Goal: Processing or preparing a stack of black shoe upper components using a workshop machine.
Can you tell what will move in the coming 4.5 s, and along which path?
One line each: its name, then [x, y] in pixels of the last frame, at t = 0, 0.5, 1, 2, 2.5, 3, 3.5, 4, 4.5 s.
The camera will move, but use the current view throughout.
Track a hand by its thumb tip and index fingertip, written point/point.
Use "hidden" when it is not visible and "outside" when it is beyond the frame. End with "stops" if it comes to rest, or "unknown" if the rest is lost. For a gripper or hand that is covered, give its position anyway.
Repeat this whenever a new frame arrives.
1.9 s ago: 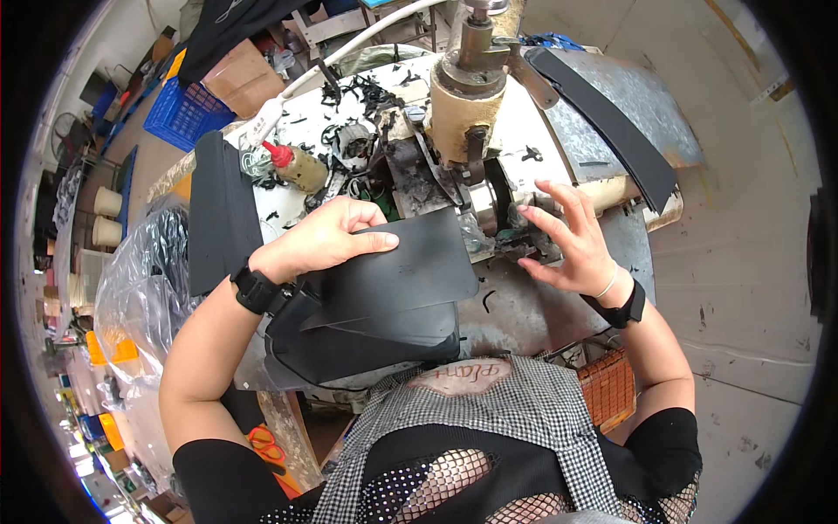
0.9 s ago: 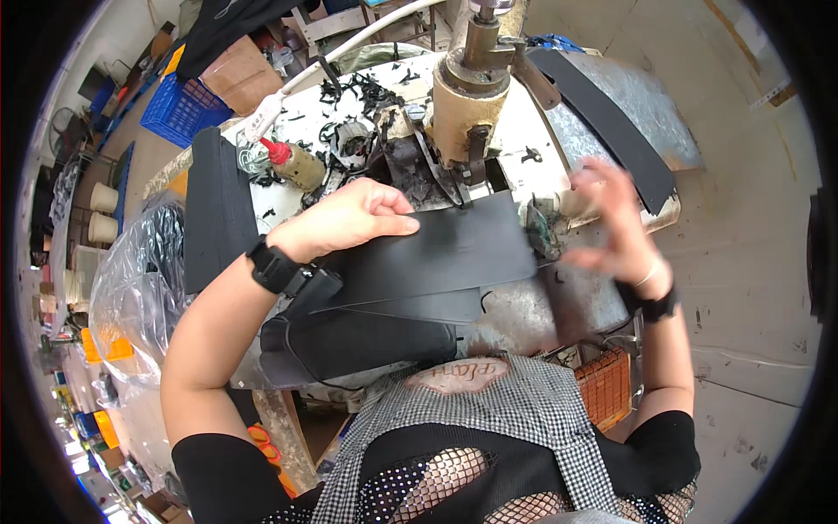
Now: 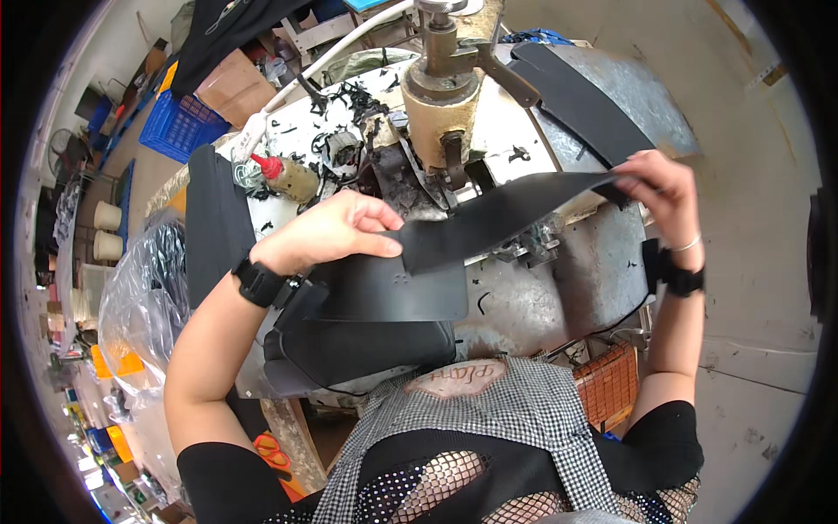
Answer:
stack of black leather pieces: [364, 348] [364, 348] [374, 331] [399, 347] [387, 316] [369, 318] [377, 299] [384, 303] [373, 300]
black leather strip: [498, 216] [587, 115] hidden hidden hidden hidden hidden hidden hidden
black leather strip: [386, 291] [462, 244] [594, 121] [589, 116] [589, 116] hidden hidden hidden hidden
black leather strip: hidden hidden hidden [405, 309] [442, 255] [584, 119] hidden hidden hidden
black leather strip: hidden hidden hidden hidden hidden [382, 279] [566, 160] [584, 115] hidden
black leather strip: hidden hidden hidden hidden hidden hidden [380, 281] [493, 224] [593, 124]
left hand: [396, 250]/[397, 241] [423, 227]/[413, 213] [383, 377]/[374, 297] [400, 292]/[390, 303] [415, 251]/[405, 249] [386, 256]/[385, 256] [384, 266]/[391, 245] [410, 254]/[413, 240] [393, 251]/[398, 246]
right hand: [625, 186]/[623, 173] [585, 221]/[564, 191] [667, 166]/[668, 168] [656, 168]/[663, 155] [561, 242]/[547, 218] [655, 150]/[675, 115] [666, 159]/[662, 144] [612, 208]/[601, 183] [557, 265]/[551, 196]

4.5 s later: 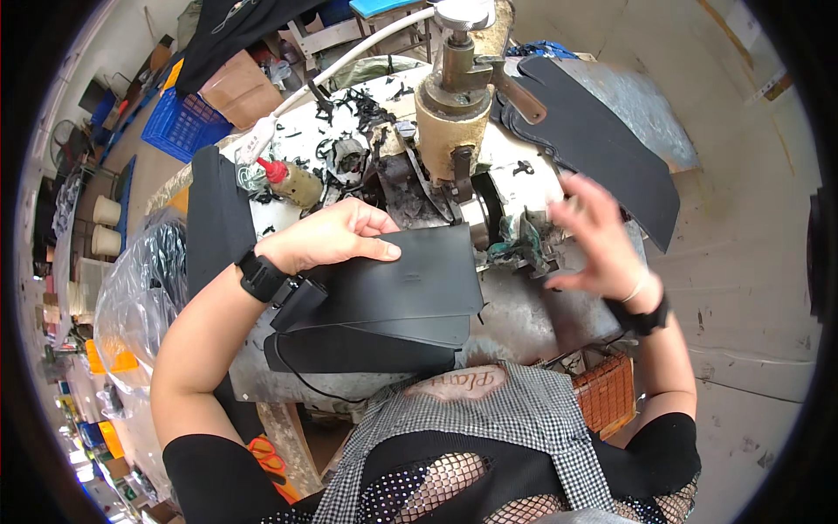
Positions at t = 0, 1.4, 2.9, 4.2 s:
stack of black leather pieces: [377, 308] [369, 312] [372, 337] [385, 327]
pile of matte black leather pieces: [596, 138] [596, 138] [589, 121] [586, 112]
left hand: [396, 259]/[401, 254] [391, 270]/[396, 260] [384, 367]/[377, 307] [397, 283]/[403, 261]
right hand: [557, 276]/[553, 208] [635, 208]/[623, 183] [596, 168]/[603, 116] [621, 206]/[609, 184]

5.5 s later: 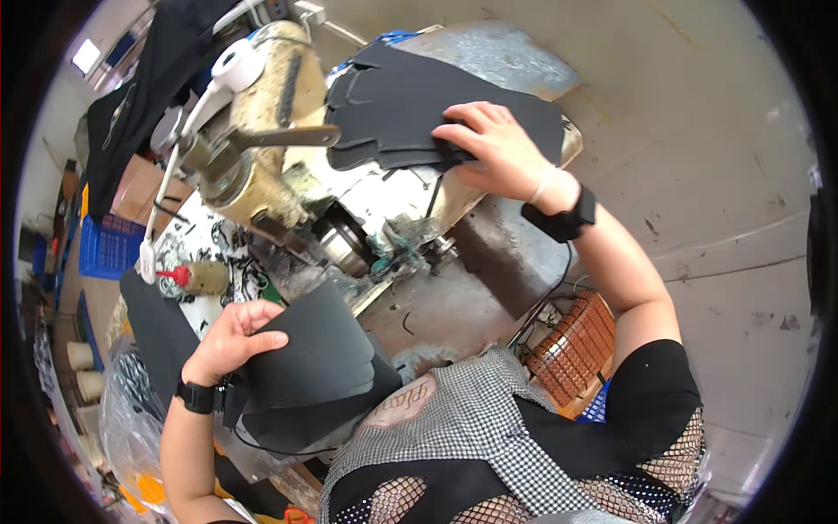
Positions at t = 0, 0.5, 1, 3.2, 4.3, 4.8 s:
stack of black leather pieces: [308, 356] [305, 357] [305, 352] [320, 390] stops
pile of matte black leather pieces: [439, 111] [451, 102] [421, 92] [421, 92] [436, 75] [462, 76]
left hand: [285, 340]/[291, 325] [288, 340]/[291, 322] [283, 327]/[276, 335] [289, 309]/[276, 304] [335, 405]/[302, 346] [243, 265]/[249, 239]
right hand: [466, 169]/[440, 132] [445, 124]/[441, 105] [463, 146]/[462, 124] [522, 118]/[518, 102] [462, 104]/[437, 70] [444, 135]/[427, 100]

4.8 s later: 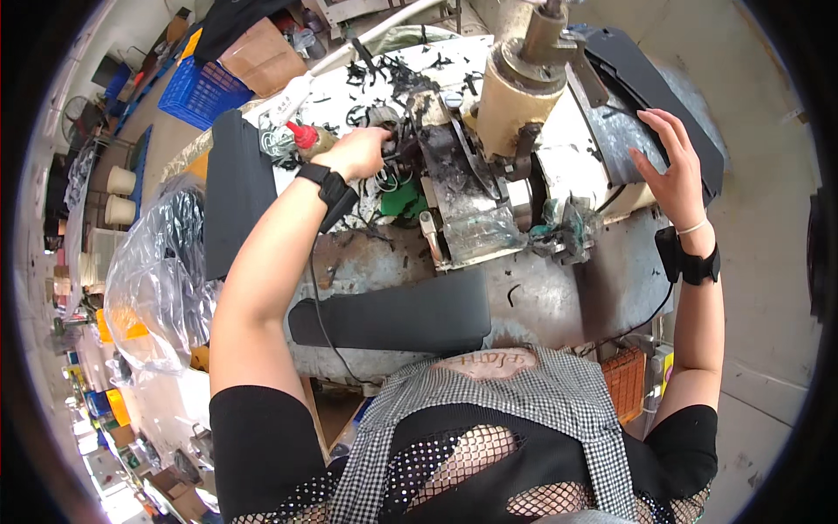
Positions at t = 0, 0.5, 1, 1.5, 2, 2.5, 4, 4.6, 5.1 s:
stack of black leather pieces: [393, 317] [393, 317] [400, 319] [431, 337] [431, 323] [419, 319] [423, 288] [421, 287] [430, 292]
black leather strip: hidden hidden hidden hidden hidden [424, 298] [633, 143] stops
black leather strip: hidden hidden hidden hidden hidden hidden [442, 276] [438, 267] [506, 235]
left hand: [369, 158]/[385, 137] [407, 354]/[413, 278] [409, 349]/[420, 281] [422, 338]/[425, 301] [420, 319]/[427, 292] [404, 297]/[409, 288] [412, 260]/[417, 252] [416, 249]/[418, 247] [431, 242]/[439, 229]
right hand: [638, 151]/[642, 115] [529, 339]/[526, 297] [474, 344]/[479, 300] [476, 332]/[473, 298] [569, 222]/[579, 175] outside [676, 174]/[681, 159] [689, 179]/[702, 169] [621, 223]/[610, 209]

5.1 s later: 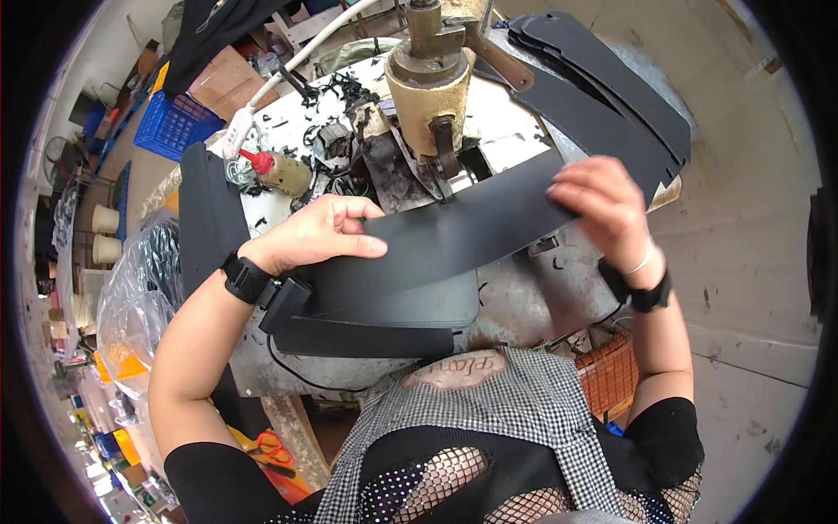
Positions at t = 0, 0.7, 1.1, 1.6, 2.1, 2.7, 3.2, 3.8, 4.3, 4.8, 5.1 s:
stack of black leather pieces: [386, 301] [386, 304] [366, 283] [370, 286] [373, 305] [379, 307] [373, 295] [365, 290] [398, 298] [372, 292] [379, 296]
black leather strip: [452, 236] [593, 121] hidden hidden hidden hidden hidden hidden hidden hidden hidden
black leather strip: hidden [445, 241] [585, 131] hidden hidden hidden hidden hidden hidden hidden hidden
black leather strip: hidden hidden [371, 275] [555, 141] [599, 127] [599, 127] [599, 127] hidden hidden hidden hidden
black leather strip: hidden hidden hidden [373, 280] [378, 299] [382, 299] [376, 276] [546, 148] [601, 115] hidden hidden
black leather strip: hidden hidden hidden hidden hidden hidden hidden [369, 282] [444, 237] [596, 115] hidden
left hand: [380, 253]/[389, 238] [387, 235]/[395, 232] [357, 253]/[366, 239] [364, 258]/[370, 247] [353, 279]/[360, 265] [358, 274]/[364, 264] [355, 252]/[356, 254] [356, 265]/[364, 242] [385, 231]/[387, 223] [352, 266]/[361, 247] [357, 271]/[365, 254]
right hand: [578, 206]/[561, 194] [574, 213]/[552, 189] [666, 132]/[679, 97] [660, 160]/[659, 140] outside outside [558, 284]/[563, 251] [659, 145]/[657, 134] [576, 206]/[554, 184] [656, 147]/[666, 120] [597, 170]/[589, 129]

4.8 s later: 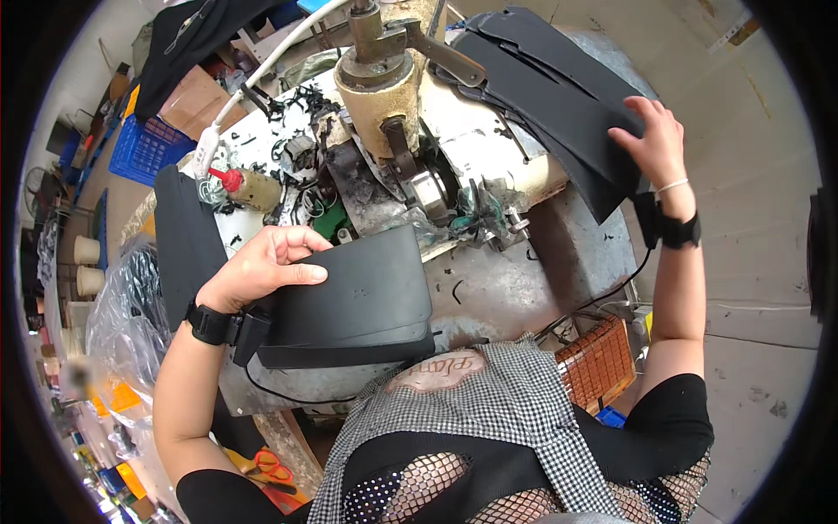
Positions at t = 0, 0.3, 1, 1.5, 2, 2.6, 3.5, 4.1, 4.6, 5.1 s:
stack of black leather pieces: [347, 299] [353, 302] [353, 306] [340, 299] [346, 290] [368, 300] [347, 289] [346, 291] [359, 297] [344, 289]
pile of matte black leather pieces: [550, 94] [558, 89] [569, 74] [544, 76] stops
black leather strip: [351, 291] [357, 292] [357, 298] [345, 282] [517, 156] [559, 86] hidden hidden hidden hidden
black leather strip: hidden hidden hidden hidden [345, 286] [440, 221] [554, 80] hidden hidden hidden
black leather strip: hidden hidden hidden hidden hidden hidden [349, 282] [350, 273] [373, 261] [561, 108]
left hand: [325, 275]/[332, 256] [330, 280]/[337, 262] [327, 283]/[334, 263] [316, 266]/[320, 262] [328, 277]/[338, 246] [348, 258]/[355, 235] [330, 275]/[338, 249] [336, 256]/[342, 247] [344, 244]/[349, 236] [324, 277]/[333, 253]
right hand: [620, 130]/[628, 102] [561, 159]/[549, 119] [568, 111]/[555, 87] [535, 181]/[531, 143] [603, 143]/[595, 123] [565, 178]/[536, 157] [611, 146]/[603, 129] [512, 260]/[478, 193] [505, 245]/[480, 205] [642, 107]/[639, 94]

